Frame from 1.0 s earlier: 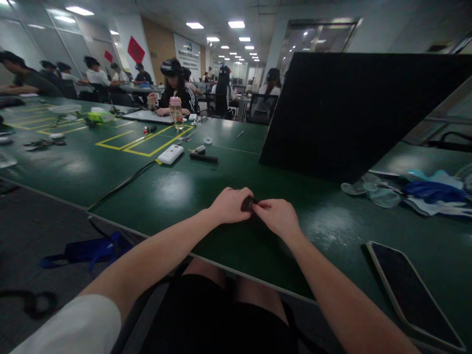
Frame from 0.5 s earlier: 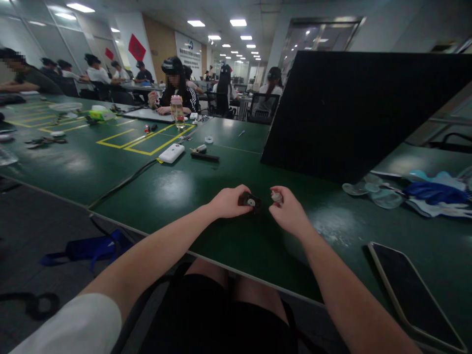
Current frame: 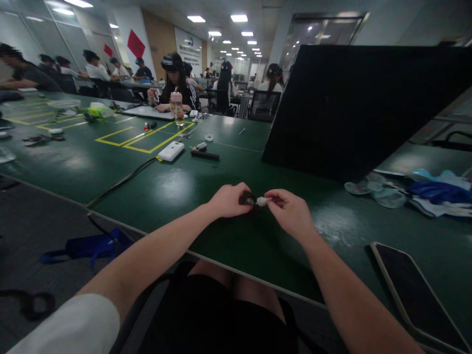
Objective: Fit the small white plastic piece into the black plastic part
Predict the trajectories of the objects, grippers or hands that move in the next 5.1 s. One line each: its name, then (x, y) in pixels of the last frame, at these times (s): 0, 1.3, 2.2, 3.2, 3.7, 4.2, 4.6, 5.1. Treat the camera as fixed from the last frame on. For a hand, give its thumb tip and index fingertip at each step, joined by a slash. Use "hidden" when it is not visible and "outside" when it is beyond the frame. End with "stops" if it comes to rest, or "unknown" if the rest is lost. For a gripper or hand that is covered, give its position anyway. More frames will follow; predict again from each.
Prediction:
black plastic housing: (247, 199) hidden (236, 175) (254, 196) (256, 199) (254, 197) (255, 197) (252, 195)
white plastic gear with shaft: (262, 202) (176, 182) (227, 195) (278, 214) (278, 214) (280, 211) (282, 209) (270, 207)
small flat white plastic gear: (250, 201) hidden hidden (272, 199) (259, 202) (254, 196) stops
left hand: (252, 207)/(250, 194) (167, 182)/(181, 177) (234, 181)/(233, 168) (256, 204)/(257, 189) (258, 208)/(259, 193) (253, 202)/(253, 188) stops
right hand: (268, 202)/(264, 197) (270, 192)/(271, 201) (256, 217)/(260, 197) (274, 200)/(270, 197) (270, 196)/(267, 193) (276, 213)/(269, 209) (282, 199)/(287, 196) (266, 211)/(262, 202)

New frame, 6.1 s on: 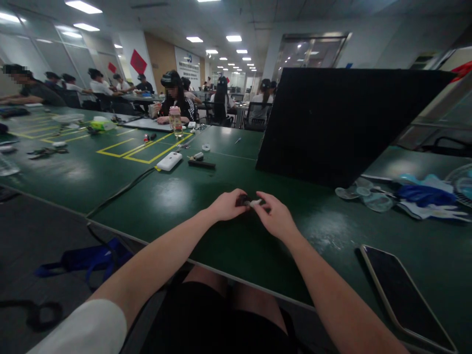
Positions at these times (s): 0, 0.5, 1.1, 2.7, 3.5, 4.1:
black plastic housing: (243, 202) (243, 203) (212, 185) (184, 168) (268, 200) (233, 183)
white plastic gear with shaft: (255, 204) (255, 204) (221, 184) hidden hidden (247, 214)
left hand: (247, 208)/(246, 195) (249, 210)/(246, 197) (216, 189)/(211, 180) (186, 170)/(179, 167) (271, 202)/(262, 195) (233, 187)/(227, 179)
right hand: (259, 202)/(257, 192) (307, 192)/(274, 189) (308, 191)/(278, 189) (291, 192)/(270, 191) unknown

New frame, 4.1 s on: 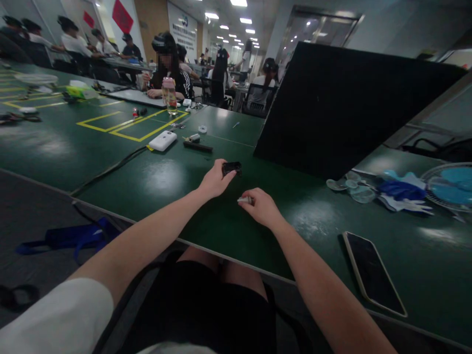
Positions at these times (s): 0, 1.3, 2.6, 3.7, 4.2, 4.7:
black plastic housing: (232, 168) (239, 188) (243, 190) (242, 187) (242, 191) (242, 184)
white plastic gear with shaft: (244, 200) (280, 191) (265, 195) (265, 194) (262, 194) hidden
small flat white plastic gear: hidden (261, 184) (249, 195) (246, 189) (245, 192) (242, 185)
left hand: (232, 172)/(226, 163) (241, 193)/(240, 181) (247, 201)/(248, 188) (246, 195)/(245, 183) (248, 198)/(248, 186) (244, 189)/(241, 178)
right hand: (240, 202)/(240, 197) (262, 184)/(263, 180) (251, 194)/(247, 192) (249, 192)/(248, 192) (248, 192)/(254, 196) unknown

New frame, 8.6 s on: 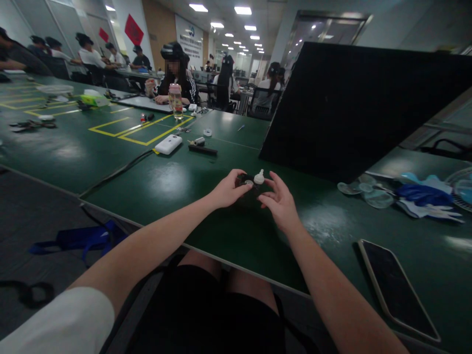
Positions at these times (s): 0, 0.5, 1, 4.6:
right hand: (261, 197)/(271, 171) (261, 200)/(257, 193) (251, 201)/(259, 183) unknown

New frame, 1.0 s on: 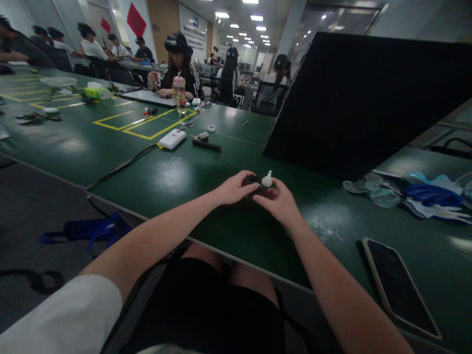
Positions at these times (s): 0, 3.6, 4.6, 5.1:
black plastic housing: (256, 184) (252, 182) (174, 162) (160, 148)
white plastic gear with shaft: (267, 181) (266, 183) (199, 183) (199, 183)
small flat white plastic gear: hidden (255, 184) (198, 175) (169, 171)
left hand: (257, 186)/(256, 177) (256, 187)/(255, 175) (172, 168)/(182, 159) (165, 153)/(161, 142)

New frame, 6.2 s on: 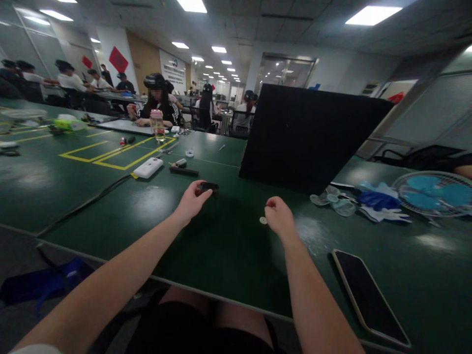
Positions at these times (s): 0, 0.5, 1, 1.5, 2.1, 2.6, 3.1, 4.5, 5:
black plastic housing: (209, 187) (224, 213) (225, 215) (224, 214) (222, 212) (222, 213) (221, 212) (174, 189) (238, 211)
white plastic gear with shaft: hidden hidden (243, 217) (240, 216) (235, 214) (232, 214) (232, 213) (169, 200) hidden
small flat white plastic gear: (263, 220) (252, 218) (226, 217) (224, 214) (224, 215) (225, 214) (224, 214) hidden hidden
left hand: (211, 193)/(206, 185) (222, 219)/(224, 204) (226, 225)/(229, 210) (222, 220)/(224, 205) (223, 220)/(224, 206) (224, 221)/(225, 207) (223, 221)/(224, 206) (172, 187)/(175, 179) (236, 205)/(235, 198)
right hand: (264, 208)/(262, 206) (250, 217)/(253, 216) (233, 217)/(235, 207) (246, 216)/(246, 215) (240, 211)/(238, 211) (237, 214)/(238, 222) (246, 202)/(247, 222) (238, 212)/(239, 225) (234, 227)/(236, 218)

